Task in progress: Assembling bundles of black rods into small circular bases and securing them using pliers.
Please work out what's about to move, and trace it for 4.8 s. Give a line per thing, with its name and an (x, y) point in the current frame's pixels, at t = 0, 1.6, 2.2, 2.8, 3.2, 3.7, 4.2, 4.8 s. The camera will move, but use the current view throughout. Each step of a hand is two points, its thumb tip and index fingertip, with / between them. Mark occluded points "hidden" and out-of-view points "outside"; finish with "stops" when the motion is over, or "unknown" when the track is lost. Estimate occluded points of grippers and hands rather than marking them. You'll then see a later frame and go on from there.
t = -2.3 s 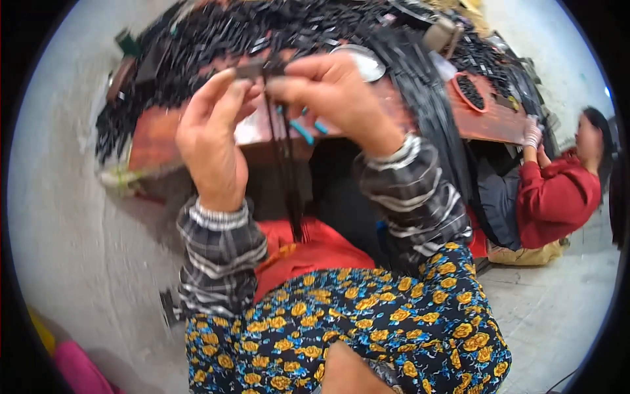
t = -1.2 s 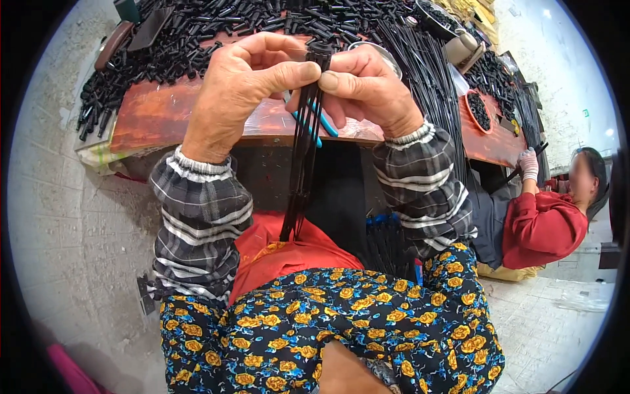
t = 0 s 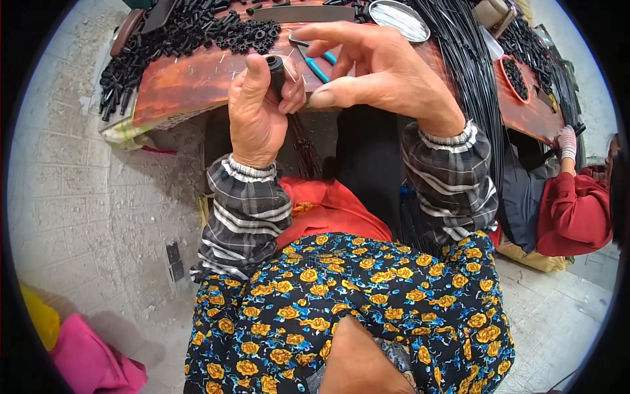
bundle of black rods with circular base: (283, 91) (238, 123) (240, 122) (251, 139) (253, 147) (255, 146) (271, 138) (253, 117)
blue-handled pliers: (313, 59) (309, 122) (283, 98) (314, 130) (310, 127) (314, 133) (329, 137) (309, 115)
left hand: (242, 59)/(291, 76) (193, 101)/(248, 91) (194, 100)/(261, 85) (283, 148)/(281, 112) (291, 162)/(281, 111) (293, 165)/(283, 111) (302, 163)/(297, 107) (204, 81)/(288, 99)
right hand: (315, 89)/(298, 46) (329, 134)/(311, 108) (313, 95)/(291, 65) (346, 165)/(317, 146) (343, 118)/(321, 88) (345, 142)/(330, 121) (355, 166)/(348, 152) (337, 143)/(320, 112)

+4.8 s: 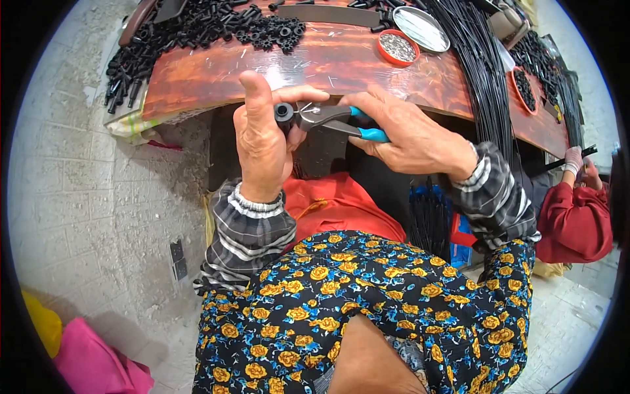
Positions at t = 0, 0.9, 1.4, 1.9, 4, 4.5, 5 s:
bundle of black rods with circular base: (285, 118) (272, 113) (270, 126) (306, 111) (338, 117) (340, 113) (317, 114)
blue-handled pliers: (337, 119) (324, 111) (399, 27) (387, 24) (420, 67) (424, 70) (384, 58)
left hand: (237, 76)/(319, 102) (233, 74)/(298, 84) (195, 90)/(255, 79) (285, 88)/(313, 88) (324, 86)/(343, 69) (328, 82)/(345, 71) (297, 75)/(336, 72)
right hand: (362, 148)/(348, 116) (329, 120)/(343, 117) (399, 48)/(406, 42) (397, 41)/(402, 39) (359, 90)/(365, 74) (360, 95)/(364, 77) (349, 98)/(355, 98)

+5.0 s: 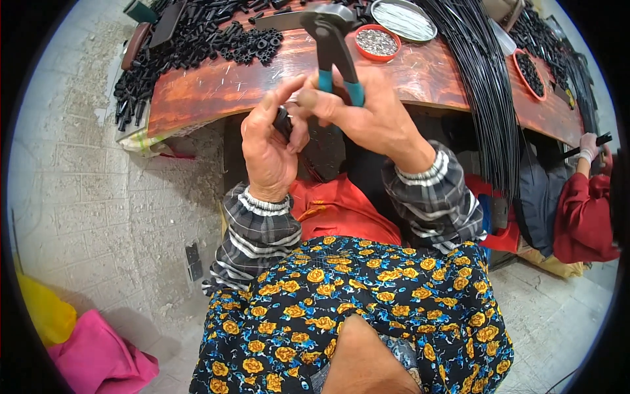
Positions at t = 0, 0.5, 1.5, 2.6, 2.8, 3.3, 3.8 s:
bundle of black rods with circular base: (285, 125) (255, 129) (245, 136) (242, 133) (247, 128) (246, 117) (129, 172)
blue-handled pliers: (336, 59) (311, 120) (295, 124) (314, 113) (302, 116) (294, 103) (329, 58)
left hand: (257, 92)/(303, 80) (220, 102)/(283, 106) (208, 113)/(269, 107) (205, 112)/(274, 110) (209, 107)/(279, 109) (200, 103)/(256, 80) (38, 217)/(47, 183)
right hand: (302, 107)/(314, 105) (342, 129)/(327, 105) (328, 127)/(321, 112) (349, 120)/(350, 105) (343, 116)/(345, 104) (331, 105)/(337, 98) (350, 82)/(357, 59)

